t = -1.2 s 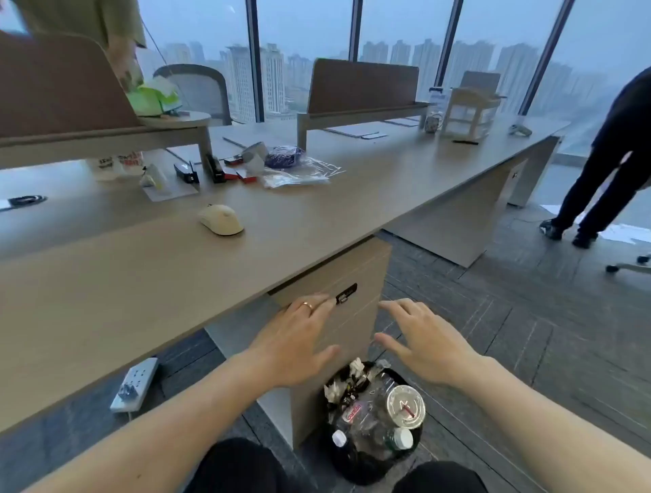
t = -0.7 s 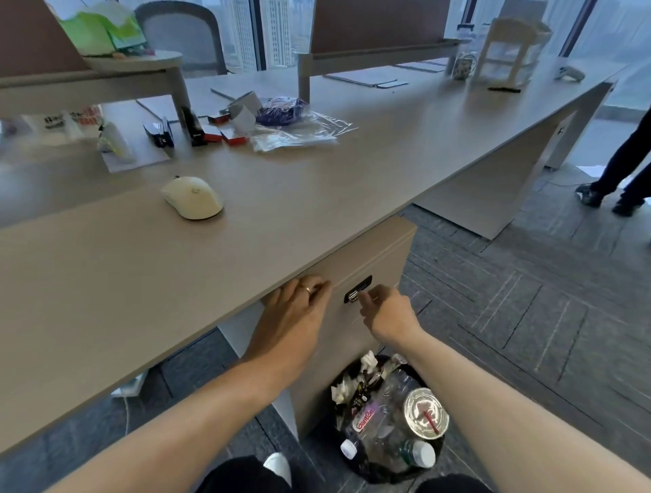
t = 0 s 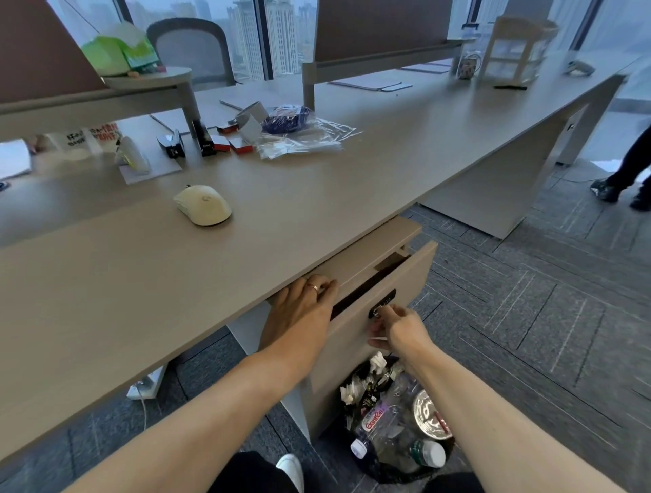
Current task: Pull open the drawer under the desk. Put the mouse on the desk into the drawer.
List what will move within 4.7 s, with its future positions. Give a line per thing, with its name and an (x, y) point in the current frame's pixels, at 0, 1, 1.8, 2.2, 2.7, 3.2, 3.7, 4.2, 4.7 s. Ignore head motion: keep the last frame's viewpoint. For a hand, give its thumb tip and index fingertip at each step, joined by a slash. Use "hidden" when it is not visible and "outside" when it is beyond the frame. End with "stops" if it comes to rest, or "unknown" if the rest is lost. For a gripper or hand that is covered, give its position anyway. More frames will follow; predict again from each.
light wooden drawer with black lock: (368, 313) (413, 347) (407, 342) (394, 334) stops
cream computer mouse: (202, 205) (202, 205) (202, 205) (202, 205) (202, 205) (186, 201) (189, 206) (340, 230) (465, 284)
left hand: (307, 317)/(337, 269) (320, 318)/(340, 278) (325, 321)/(339, 279) (312, 290)/(321, 244) (92, 271)/(85, 235) (116, 255)/(100, 231) (113, 254)/(98, 228) (210, 272)/(198, 232) (350, 343)/(361, 293)
right hand: (380, 308)/(374, 317) (489, 397)/(479, 406) (491, 395)/(478, 411) (469, 291)/(482, 289) (198, 237)/(218, 220) (169, 214)/(174, 185) (179, 218)/(177, 195) (331, 246)/(323, 214) (457, 303)/(448, 265)

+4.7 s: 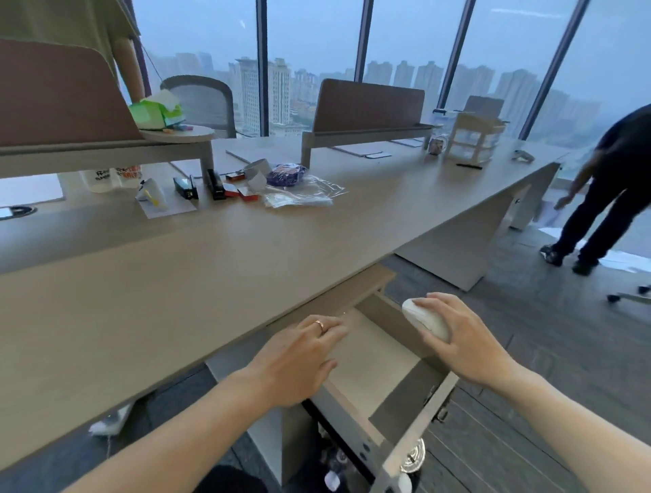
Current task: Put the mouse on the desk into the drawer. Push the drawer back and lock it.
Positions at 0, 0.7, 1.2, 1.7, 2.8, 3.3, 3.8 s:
light wooden drawer with black lock: (384, 386) (384, 386) (384, 386) (384, 386) (370, 362) (352, 344) (343, 337)
cream computer mouse: (426, 319) (365, 355) (366, 364) (370, 365) (354, 349) (354, 349) hidden
left hand: (338, 360)/(348, 322) (287, 349)/(311, 308) (297, 338)/(307, 317) (295, 350)/(310, 316) (293, 356)/(313, 312) (313, 335)/(313, 316) (309, 340)/(312, 319)
right hand: (420, 333)/(414, 304) (369, 373)/(353, 345) (373, 381)/(355, 349) (369, 387)/(360, 346) (417, 340)/(420, 334) (378, 313)/(387, 310) (363, 305)/(369, 301)

